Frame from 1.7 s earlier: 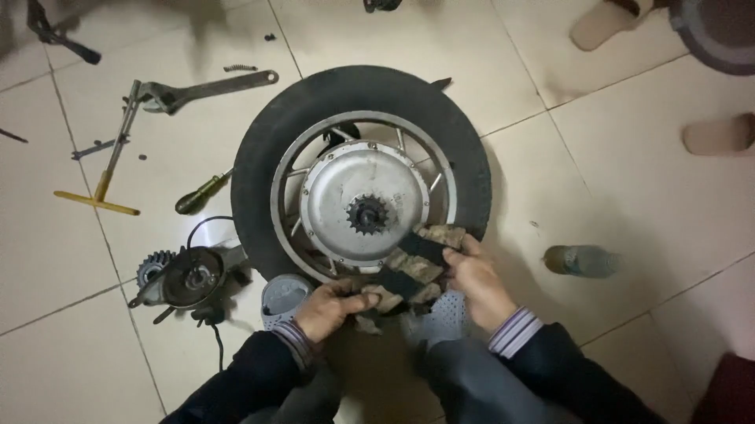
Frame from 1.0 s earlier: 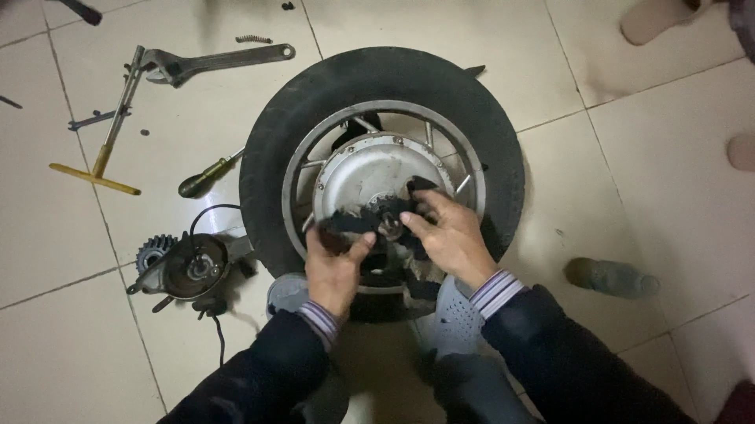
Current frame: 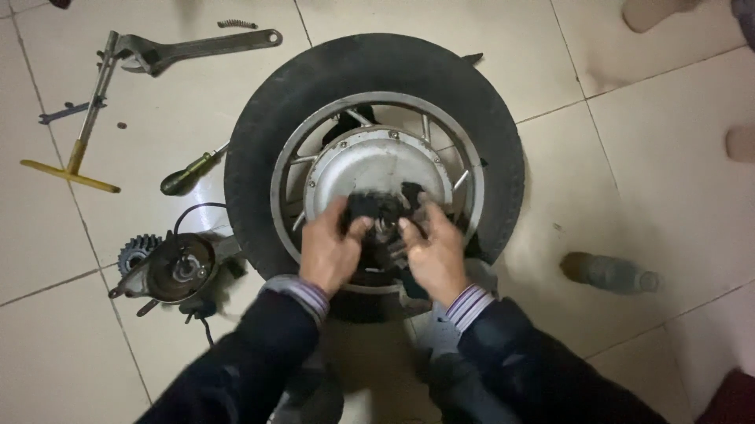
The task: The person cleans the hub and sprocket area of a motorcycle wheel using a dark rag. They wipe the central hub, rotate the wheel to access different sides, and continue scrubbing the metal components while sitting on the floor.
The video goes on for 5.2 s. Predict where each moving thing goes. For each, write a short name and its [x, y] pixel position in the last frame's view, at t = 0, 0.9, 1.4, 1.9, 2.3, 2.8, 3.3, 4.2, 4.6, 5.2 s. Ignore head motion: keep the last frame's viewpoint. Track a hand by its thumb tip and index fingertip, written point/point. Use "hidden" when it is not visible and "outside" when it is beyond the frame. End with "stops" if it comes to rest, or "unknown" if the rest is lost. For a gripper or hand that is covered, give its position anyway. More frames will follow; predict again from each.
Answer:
left hand: [374, 220]/[363, 207] [368, 230]/[360, 226] [365, 225]/[355, 224] [370, 215]/[360, 200] [373, 235]/[367, 231] [373, 229]/[360, 218] [353, 213]/[348, 191] [362, 228]/[352, 219] [364, 233]/[358, 224] [365, 219]/[358, 202]
right hand: [397, 221]/[411, 206] [411, 204]/[412, 195] [389, 203]/[398, 206] [407, 213]/[406, 216] [392, 199]/[385, 188] [379, 197]/[399, 208] [411, 236]/[419, 233] [414, 220]/[417, 219] [385, 200]/[391, 197] [405, 205]/[412, 202]

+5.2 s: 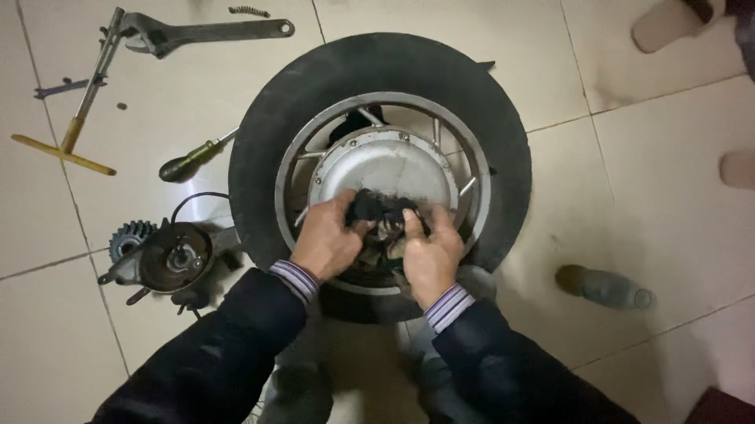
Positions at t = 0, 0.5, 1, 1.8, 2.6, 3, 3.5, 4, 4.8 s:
left hand: [371, 219]/[364, 202] [382, 232]/[378, 230] [376, 227]/[371, 220] [381, 229]/[368, 205] [372, 252]/[376, 235] [375, 234]/[377, 235] [389, 234]/[378, 236] [372, 224]/[362, 206] [379, 222]/[366, 216]
right hand: [412, 209]/[418, 205] [389, 199]/[399, 168] [403, 214]/[405, 198] [408, 219]/[411, 212] [414, 205]/[411, 183] [391, 207]/[395, 205] [399, 202]/[409, 215] [420, 220]/[414, 214] [395, 212]/[408, 213]

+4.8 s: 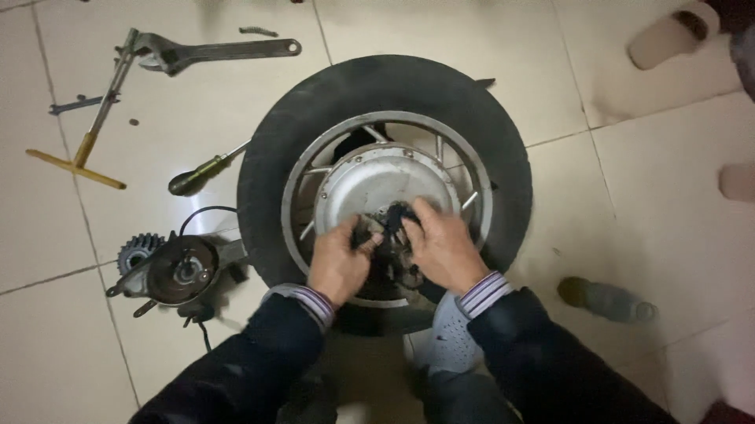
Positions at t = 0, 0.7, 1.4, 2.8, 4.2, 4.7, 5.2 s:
black and tan striped rag: [393, 244] [392, 248] [379, 238] [393, 243] [400, 226] stops
left hand: [383, 235]/[370, 230] [382, 247]/[381, 248] [366, 216]/[334, 218] [355, 247]/[361, 223] [404, 273]/[386, 206] [398, 276]/[390, 201] [415, 289]/[390, 203]
right hand: [398, 225]/[411, 227] [390, 224]/[379, 205] [386, 260]/[380, 207] [436, 258]/[436, 243] [397, 258]/[400, 207] [397, 264]/[404, 209] [409, 260]/[410, 221]

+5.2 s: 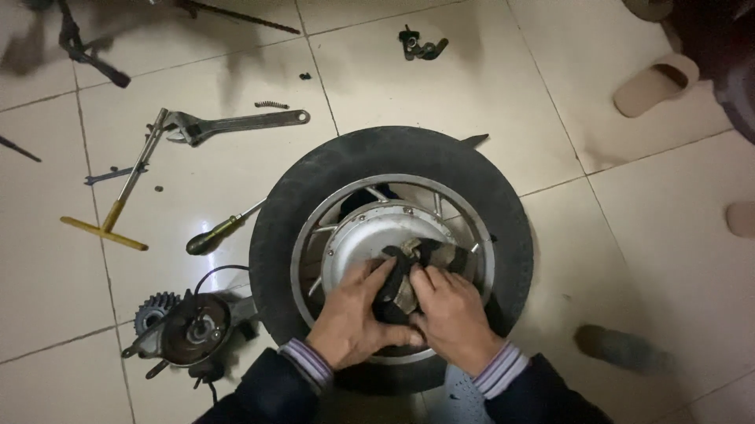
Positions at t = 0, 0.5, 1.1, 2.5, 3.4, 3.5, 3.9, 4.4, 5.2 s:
black and tan striped rag: [406, 278] [409, 293] [407, 294] [410, 256] [405, 277] [402, 271] [403, 257] [404, 263] [395, 261]
left hand: [420, 344]/[393, 257] [384, 289]/[377, 271] [377, 297]/[372, 279] [383, 261]/[404, 277] [377, 288]/[406, 288] [371, 278]/[409, 281] [379, 256]/[391, 272] [376, 261]/[395, 283] [371, 271]/[400, 276]
right hand: [415, 313]/[414, 273] [446, 345]/[431, 315] [442, 292]/[443, 278] [403, 279]/[405, 280] [414, 283]/[398, 264] [411, 292]/[389, 269] [402, 275]/[406, 269] [407, 279]/[402, 262] [399, 304]/[387, 266]

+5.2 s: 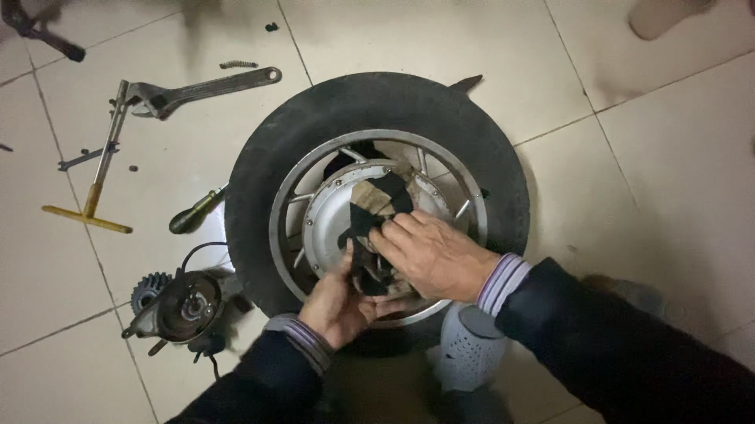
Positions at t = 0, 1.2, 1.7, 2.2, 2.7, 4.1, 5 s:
black and tan striped rag: [380, 226] [400, 223] [396, 246] [384, 238] [386, 237] [380, 247] [382, 246]
left hand: [353, 239]/[389, 241] [398, 219]/[376, 233] [354, 287]/[360, 284] [371, 271]/[375, 256] [362, 247]/[361, 264] [357, 289]/[368, 283] [354, 267]/[349, 250]
right hand: [387, 271]/[370, 233] [385, 278]/[402, 238] [421, 267]/[404, 231] [411, 256]/[369, 232] [390, 280]/[393, 233] [415, 269]/[391, 230] [418, 282]/[392, 234]

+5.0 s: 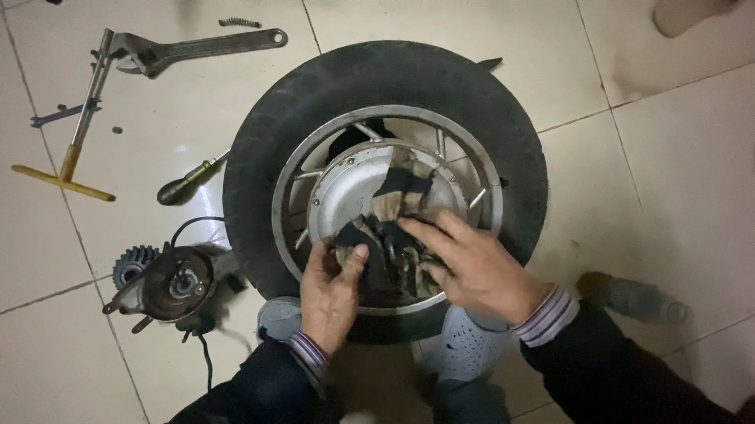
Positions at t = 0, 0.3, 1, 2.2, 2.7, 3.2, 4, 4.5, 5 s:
black and tan striped rag: [389, 231] [389, 229] [384, 230] [393, 230] [391, 234] [387, 229] [388, 237] [391, 243] [391, 247]
left hand: [360, 251]/[354, 233] [368, 253]/[367, 241] [376, 243]/[372, 266] [367, 247]/[367, 236] [378, 263]/[376, 243] [375, 260]/[366, 247] [366, 252]/[354, 246] [373, 234]/[365, 238] [371, 241]/[359, 229]
right hand: [425, 271]/[402, 219] [407, 253]/[384, 215] [402, 264]/[373, 207] [397, 266]/[395, 210] [407, 234]/[403, 216] [408, 237]/[388, 214] [409, 230]/[404, 209] [417, 245]/[419, 235] [414, 260]/[422, 255]

